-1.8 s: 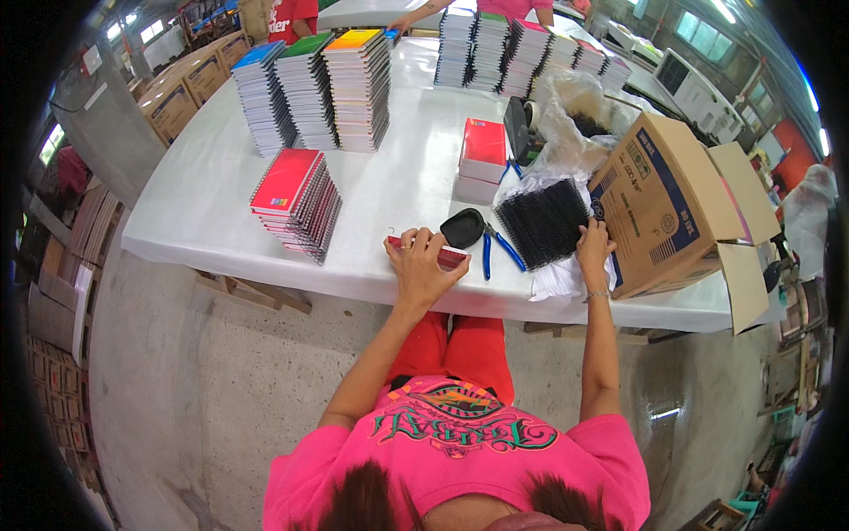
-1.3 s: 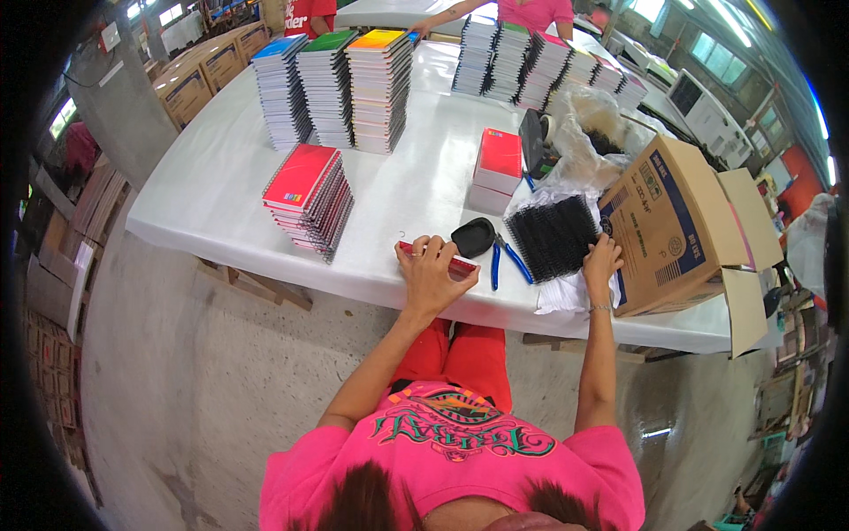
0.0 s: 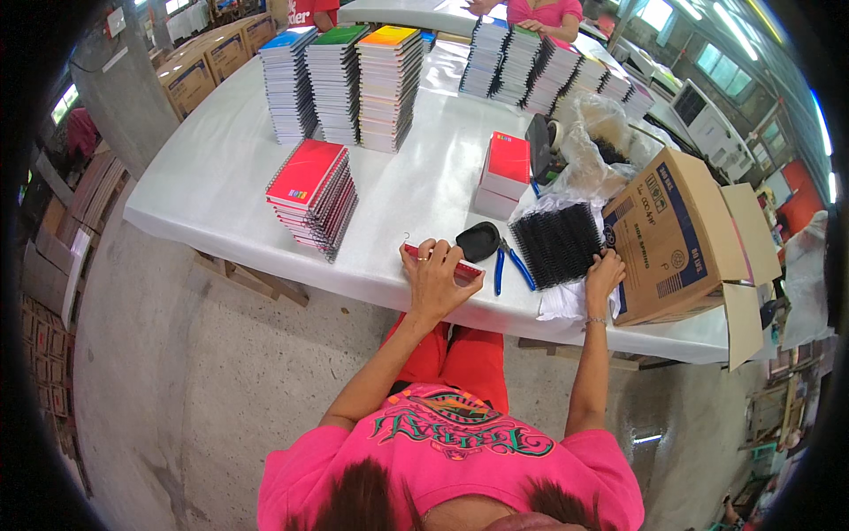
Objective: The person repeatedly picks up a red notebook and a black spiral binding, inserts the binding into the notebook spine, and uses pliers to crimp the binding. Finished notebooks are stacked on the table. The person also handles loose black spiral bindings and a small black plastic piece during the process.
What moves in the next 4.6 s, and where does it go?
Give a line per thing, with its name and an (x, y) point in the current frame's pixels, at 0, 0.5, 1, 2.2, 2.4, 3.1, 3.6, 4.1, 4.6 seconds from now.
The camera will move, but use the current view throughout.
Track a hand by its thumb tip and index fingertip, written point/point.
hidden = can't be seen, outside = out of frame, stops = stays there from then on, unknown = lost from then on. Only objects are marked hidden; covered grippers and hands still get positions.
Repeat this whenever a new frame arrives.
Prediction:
black spiral binding coil: hidden (604, 236) (604, 239) (513, 272) (512, 274) (517, 275) (517, 274) (515, 275) (510, 272)
left hand: (478, 276)/(458, 262) (479, 277)/(459, 264) (482, 276)/(467, 261) (480, 273)/(469, 260) (480, 274)/(468, 260) (481, 274)/(472, 260) stops
right hand: (597, 256)/(604, 252) (609, 249)/(614, 245) (614, 245)/(617, 239) (494, 268)/(490, 262) (495, 269)/(490, 264) (495, 274)/(496, 265) (497, 272)/(494, 264) (493, 270)/(495, 267) (489, 263)/(493, 260)

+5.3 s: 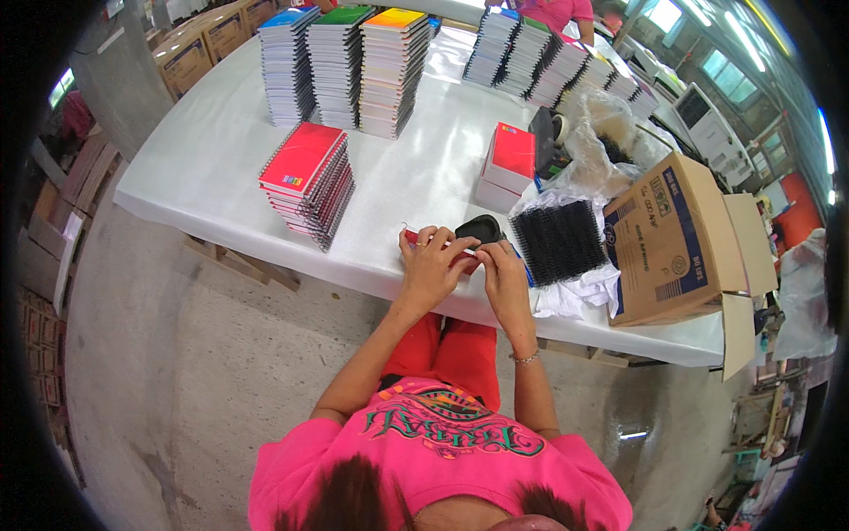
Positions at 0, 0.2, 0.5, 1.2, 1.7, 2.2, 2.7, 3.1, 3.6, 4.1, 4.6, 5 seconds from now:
red notebook: (442, 250) (444, 251) (444, 253) (427, 251) (399, 242) (425, 237) (422, 241) (428, 242) (426, 241) (426, 244) (428, 244) (436, 241)
black spiral binding coil: (504, 268) (503, 265) (498, 264) (479, 262) (456, 259) (484, 277) (472, 277) (463, 263) (450, 255) (446, 253) (442, 247) (440, 228)
small black plastic piece: (479, 231) (479, 231) (479, 231) (479, 231) (477, 237) (478, 237) (468, 257) (469, 247) (465, 231) (457, 239) (449, 234) (471, 224)
left hand: (469, 262)/(473, 242) (460, 258)/(467, 233) (446, 252)/(445, 227) (419, 252)/(404, 227) (395, 243)/(378, 216) (431, 245)/(396, 182) (433, 251)/(407, 192) (435, 253)/(412, 193) (434, 253)/(415, 194) (432, 254)/(416, 196) (432, 253)/(415, 197) (419, 234)/(415, 218)
right hand: (479, 257)/(483, 254) (476, 256)/(482, 251) (473, 253)/(481, 246) (484, 246)/(490, 233) (461, 262)/(478, 232) (494, 242)/(479, 231) (485, 268)/(473, 257) (474, 251)/(471, 242) (455, 249)/(461, 239) (453, 245)/(460, 239) (452, 241)/(456, 236) (441, 235)/(450, 212)

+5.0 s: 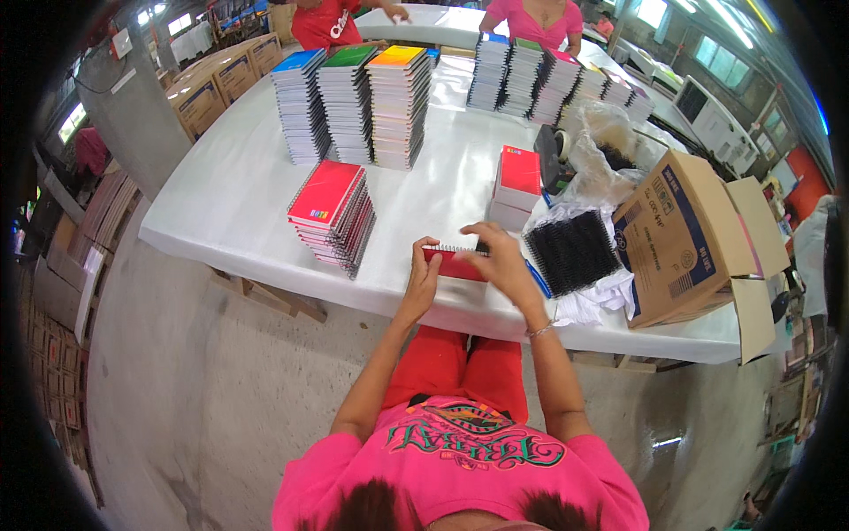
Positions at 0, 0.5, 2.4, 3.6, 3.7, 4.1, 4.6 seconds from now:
red notebook: (456, 263) (445, 264) (460, 266) (386, 192) (354, 161) (311, 156) (335, 177)
black spiral binding coil: (459, 250) (449, 253) (461, 257) (378, 167) (367, 163) (333, 150) (353, 184)
blue-handled pliers: (532, 273) (532, 273) (499, 280) (518, 272) (520, 274) stops
left hand: (439, 257)/(435, 242) (430, 258)/(437, 244) (445, 262)/(443, 251) (347, 198)/(350, 188) (307, 163)/(317, 153) (328, 113)/(343, 116) (370, 159)/(367, 144)
right hand: (460, 256)/(467, 234) (449, 257)/(448, 247) (491, 290)/(516, 260) (515, 280)/(530, 257) (515, 280)/(532, 257) (519, 276)/(539, 257) (517, 280)/(527, 261)

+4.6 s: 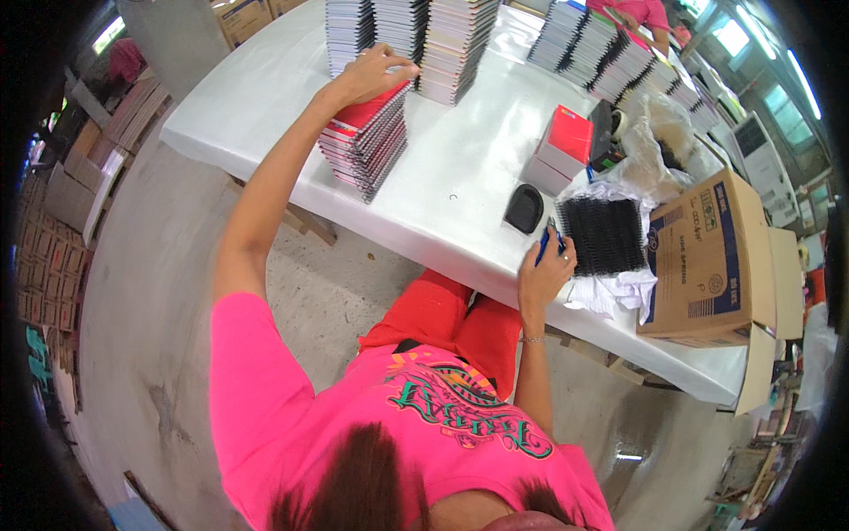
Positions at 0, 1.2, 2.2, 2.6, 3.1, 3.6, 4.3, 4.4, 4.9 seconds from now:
red notebook: (370, 96) (364, 100) (354, 102) stops
red notebook: (570, 134) (570, 134) (573, 133) (583, 122) (477, 211) stops
black spiral binding coil: (387, 105) (379, 108) (333, 96) stops
left hand: (411, 83)/(411, 69) (398, 116)/(375, 67) (446, 146)/(442, 93) (482, 210)/(485, 176) (460, 213)/(474, 197) (477, 219)/(474, 196) (498, 223)/(476, 204) (499, 222)/(477, 205) (501, 224)/(483, 209)
right hand: (538, 245)/(553, 229) (536, 244)/(551, 228) (575, 140)/(581, 145) (580, 146)/(593, 132) (504, 219)/(514, 196) (624, 247)/(632, 246) (628, 245)/(633, 244) (627, 245)/(632, 244) (634, 252)/(635, 245)

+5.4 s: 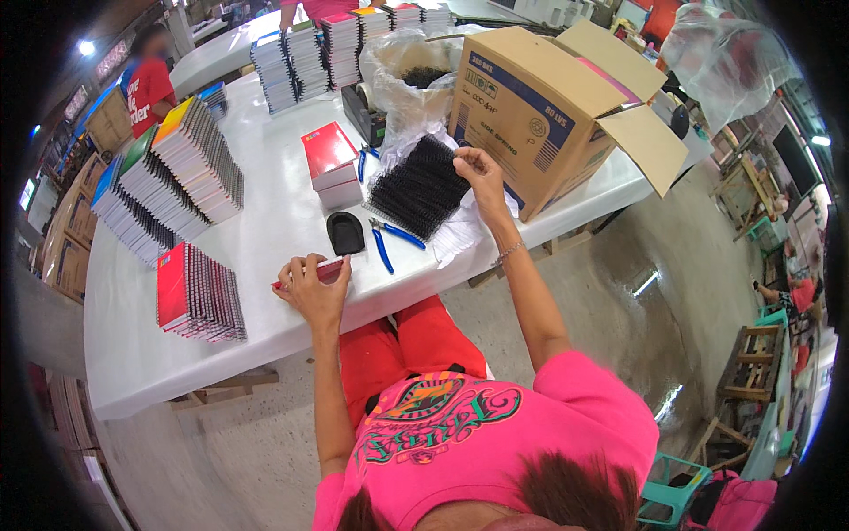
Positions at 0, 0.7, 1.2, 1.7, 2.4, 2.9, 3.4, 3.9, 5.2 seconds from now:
black spiral binding coil: (447, 154) (371, 255) (371, 256) (371, 257) (367, 253) (371, 251) (371, 250) (374, 251) (363, 247)
left hand: (344, 263)/(321, 264) (342, 266)/(329, 262) (343, 267)/(330, 263) (342, 269)/(330, 263) (343, 266)/(332, 258) (344, 265)/(331, 258) (339, 268)/(330, 259) (336, 270)/(327, 258) (310, 271)/(287, 262)
right hand: (455, 160)/(454, 155) (355, 259)/(352, 252) (353, 257)/(345, 255) (352, 265)/(344, 258) (350, 258)/(352, 252) (346, 259)/(346, 251) (340, 259)/(342, 252) (335, 264)/(336, 249) (330, 262)/(329, 254)

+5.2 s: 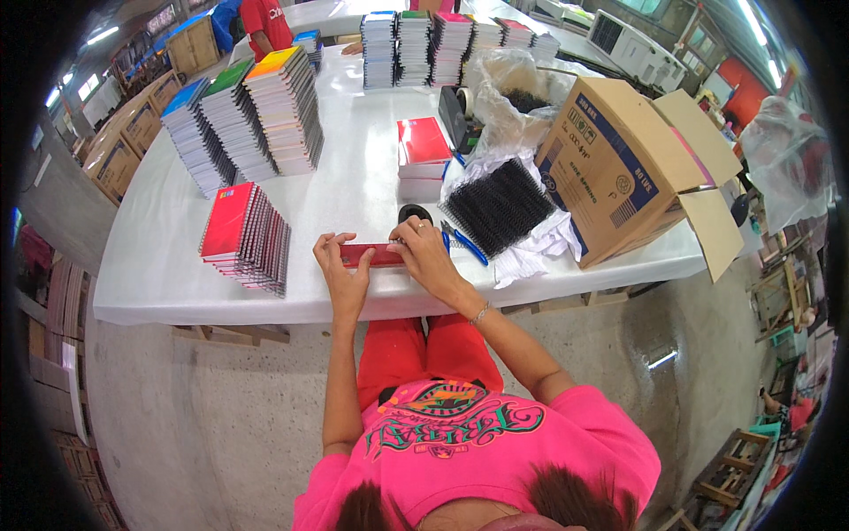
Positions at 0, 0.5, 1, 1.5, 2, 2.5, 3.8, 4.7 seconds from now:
red notebook: (370, 255) (365, 257) (353, 259) (362, 257) (365, 259) (366, 260) (373, 256) (378, 248)
black spiral binding coil: (430, 244) (417, 248) (402, 260) (421, 269) (424, 279) (423, 276) (389, 255) (382, 234)
small black plastic piece: (414, 218) (411, 227) (412, 226) (406, 226) (410, 250) (411, 248) (384, 242) (387, 221)
left hand: (369, 251)/(350, 235) (366, 257)/(338, 242) (356, 260)/(328, 232) (373, 261)/(329, 217) (373, 266)/(339, 230) (373, 268)/(341, 234) (381, 264)/(347, 229) (354, 251)/(346, 246)
right hand: (393, 248)/(394, 241) (402, 238)/(398, 229) (421, 255)/(418, 224) (405, 242)/(404, 210) (434, 239)/(396, 231) (417, 259)/(396, 244) (390, 250)/(377, 232) (435, 256)/(451, 228)

